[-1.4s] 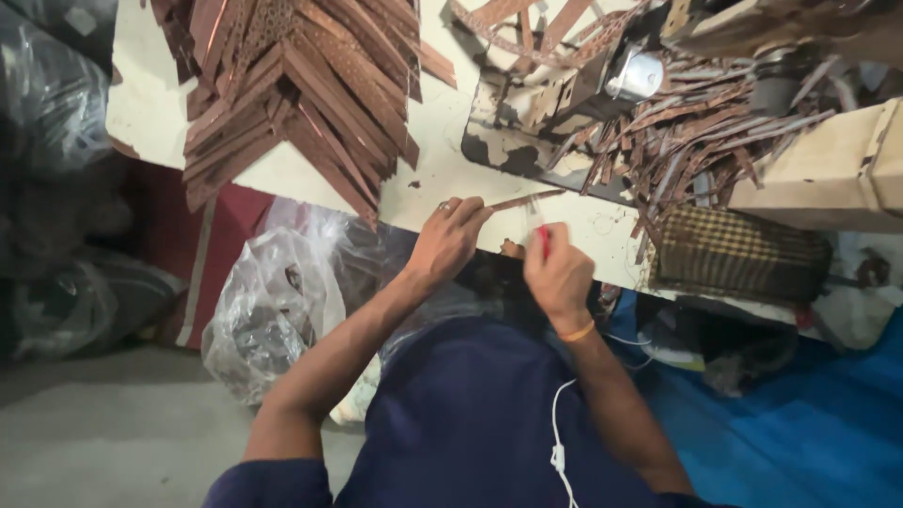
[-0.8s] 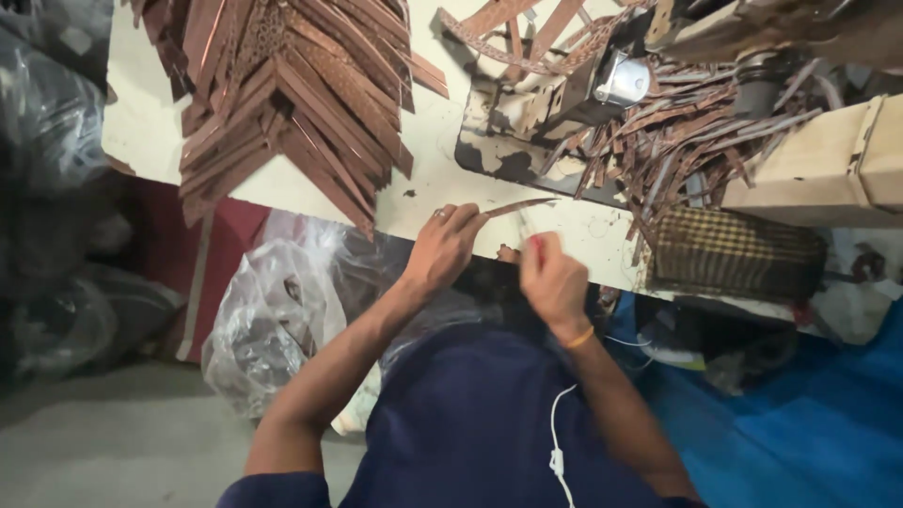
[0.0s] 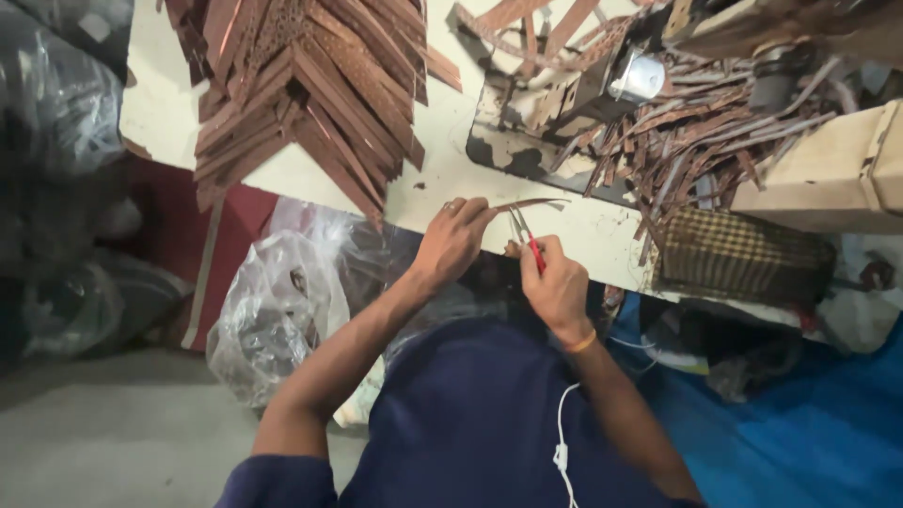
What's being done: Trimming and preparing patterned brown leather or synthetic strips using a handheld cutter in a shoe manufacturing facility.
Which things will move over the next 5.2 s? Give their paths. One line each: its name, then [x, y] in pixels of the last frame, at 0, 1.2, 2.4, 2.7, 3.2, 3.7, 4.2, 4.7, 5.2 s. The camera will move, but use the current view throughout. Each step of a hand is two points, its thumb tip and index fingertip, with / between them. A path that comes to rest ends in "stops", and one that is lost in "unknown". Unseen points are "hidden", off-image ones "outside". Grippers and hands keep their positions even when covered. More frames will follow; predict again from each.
red-handled thread snips: [531, 243] [588, 185] [607, 205] stops
thin brown leather strip: [519, 203] [514, 190] [572, 185] [582, 199] [561, 210] [559, 229] [573, 223] [576, 226] [561, 212]
V-shaped patterned brown strap: hidden hidden [467, 205] [555, 241] [577, 247] [566, 239] [562, 253] [564, 261] [563, 247]
left hand: [479, 233]/[492, 213] [480, 217]/[476, 214] [541, 249]/[548, 222] [539, 231]/[540, 219] [552, 224]/[556, 216] [548, 226]/[551, 212] [558, 262]/[562, 240] [560, 265]/[550, 252] [554, 248]/[547, 235]
right hand: [529, 246]/[538, 248] [557, 232]/[572, 201] [569, 222]/[555, 214] [577, 228]/[566, 219] [561, 247]/[554, 224] [572, 268]/[564, 256] [572, 238]/[576, 229] [574, 227]/[601, 217] [570, 251]/[592, 219]

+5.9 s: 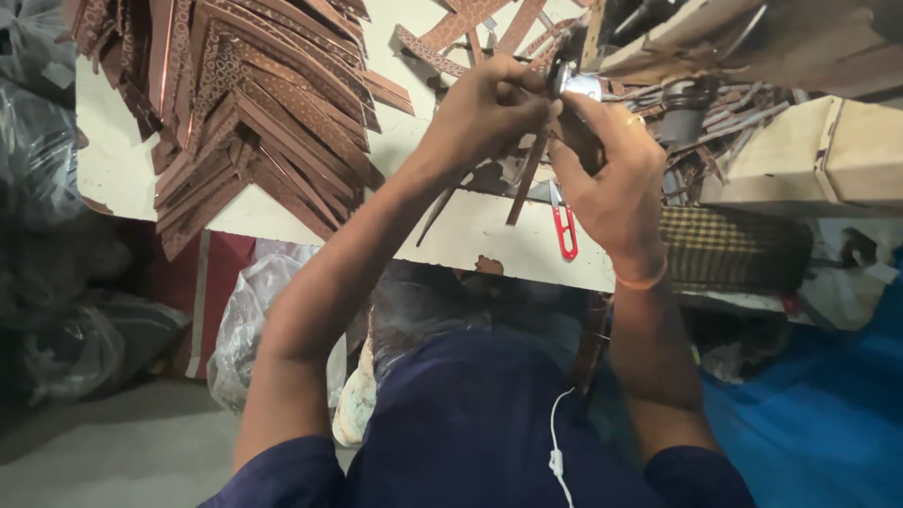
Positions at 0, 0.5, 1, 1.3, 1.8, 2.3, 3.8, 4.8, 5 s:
red-handled thread snips: [563, 223] [563, 223] [563, 223] [560, 235] [558, 248] [530, 229] [516, 223] stops
thin brown leather strip: [525, 181] [532, 157] [531, 160] [598, 124] [609, 112] [609, 114] hidden hidden hidden
V-shaped patterned brown strap: [562, 124] [565, 104] [576, 104] [546, 125] [553, 118] [558, 126] [517, 24] [495, 76] [495, 76]
thin brown leather strip: hidden hidden hidden hidden hidden hidden hidden [575, 185] [555, 195]
left hand: [556, 111]/[540, 101] [542, 110]/[530, 70] [542, 104]/[541, 63] [547, 154]/[537, 103] [492, 110]/[494, 98] [439, 145]/[438, 128] [516, 75]/[529, 68] [486, 179]/[495, 186] [529, 194]/[527, 188]
right hand: [555, 144]/[566, 101] [562, 132]/[580, 91] [596, 174]/[606, 160] [549, 228]/[569, 211] [565, 232]/[554, 224] [529, 191]/[513, 196] [673, 163]/[686, 142] [571, 189]/[577, 190] [562, 193]/[572, 194]

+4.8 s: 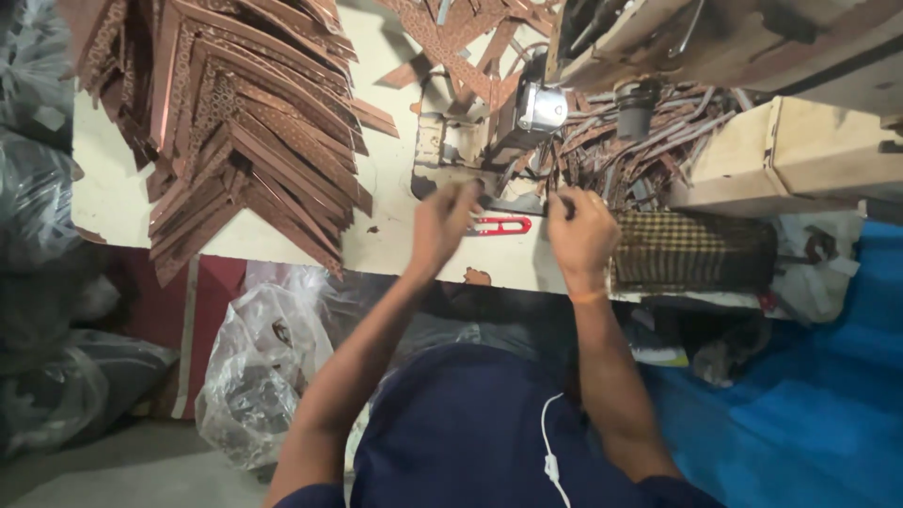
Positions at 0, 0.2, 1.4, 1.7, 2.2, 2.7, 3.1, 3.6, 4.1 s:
red-handled thread snips: [497, 226] [497, 226] [499, 246] [500, 254] [483, 261] [541, 218] [574, 239] stops
thin brown leather strip: [556, 190] [537, 201] [477, 227] [478, 229] [481, 230] [476, 233] [473, 234] [470, 238] [468, 240]
left hand: [471, 188]/[479, 194] [513, 201]/[511, 195] [447, 262]/[462, 236] [448, 264]/[458, 241] stops
right hand: [552, 194]/[558, 196] [544, 198]/[553, 199] [498, 245]/[502, 233] [492, 255]/[496, 247] [502, 253]/[508, 251] [543, 229]/[551, 223] [500, 218]/[505, 214] [486, 235]/[482, 227] [492, 233]/[485, 227]

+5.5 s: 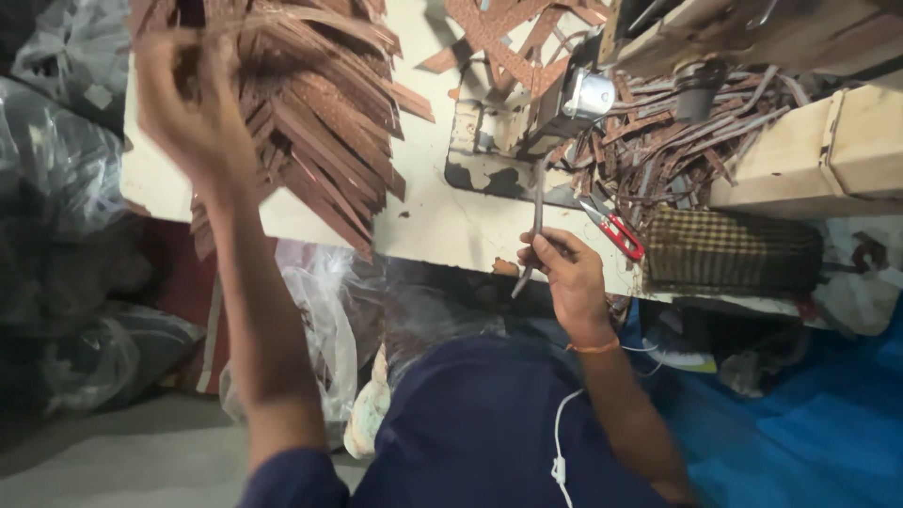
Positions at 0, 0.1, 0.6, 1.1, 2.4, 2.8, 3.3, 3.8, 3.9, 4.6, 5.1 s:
thin brown leather strip: [538, 226] [536, 229] [537, 223] [547, 220] [555, 233] [532, 218] [541, 232] [556, 240] [552, 243] [539, 246] [544, 244]
V-shaped patterned brown strap: [226, 42] [289, 146] [567, 255] [569, 220] [540, 245] [555, 249] [551, 249] [561, 276] [558, 275] [543, 272] [544, 275]
left hand: [217, 61]/[216, 53] [328, 148]/[325, 122] [530, 235]/[536, 221] [537, 316]/[569, 292] [519, 227]/[525, 219] [522, 237]/[522, 220] [529, 246]/[536, 236] [543, 279]/[545, 257] [540, 280]/[542, 260] [528, 280]/[532, 260] [533, 283]/[536, 262]
right hand: [541, 244]/[533, 234] [541, 245]/[535, 234] [543, 254]/[534, 230] [551, 243]/[544, 232] [556, 257]/[552, 239] [538, 257]/[529, 236] [553, 275]/[550, 268] [563, 253]/[561, 243] [559, 257]/[557, 245] [540, 263]/[544, 249] [547, 259]/[549, 248]

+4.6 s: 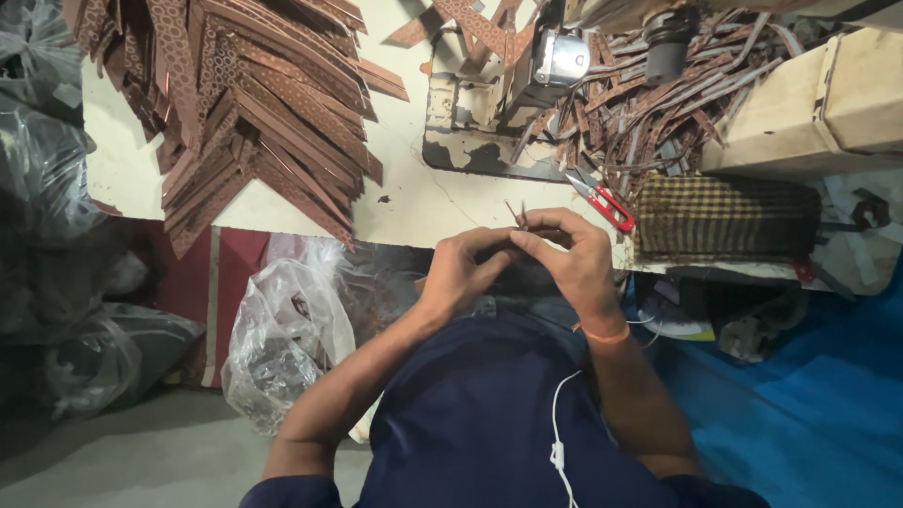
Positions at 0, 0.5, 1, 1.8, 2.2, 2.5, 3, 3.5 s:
thin brown leather strip: [519, 219] [525, 217] [536, 216] [547, 106] [524, 93] [531, 78] [528, 114] [505, 167]
V-shaped patterned brown strap: [525, 246] [527, 249] [529, 258] [556, 128] [552, 80] [554, 73] [551, 45] [549, 31]
left hand: [511, 255]/[514, 235] [516, 257]/[518, 237] [525, 262]/[515, 250] [545, 128]/[534, 100] [524, 71]/[521, 52] [524, 68]/[517, 45] [525, 68]/[521, 18] [508, 66]/[524, 40]
right hand: [521, 237]/[525, 221] [529, 233]/[531, 221] [540, 209]/[567, 190] [544, 148]/[562, 99] [530, 96]/[545, 47] [530, 90]/[547, 40] [548, 70]/[565, 29] [638, 153]/[647, 140]

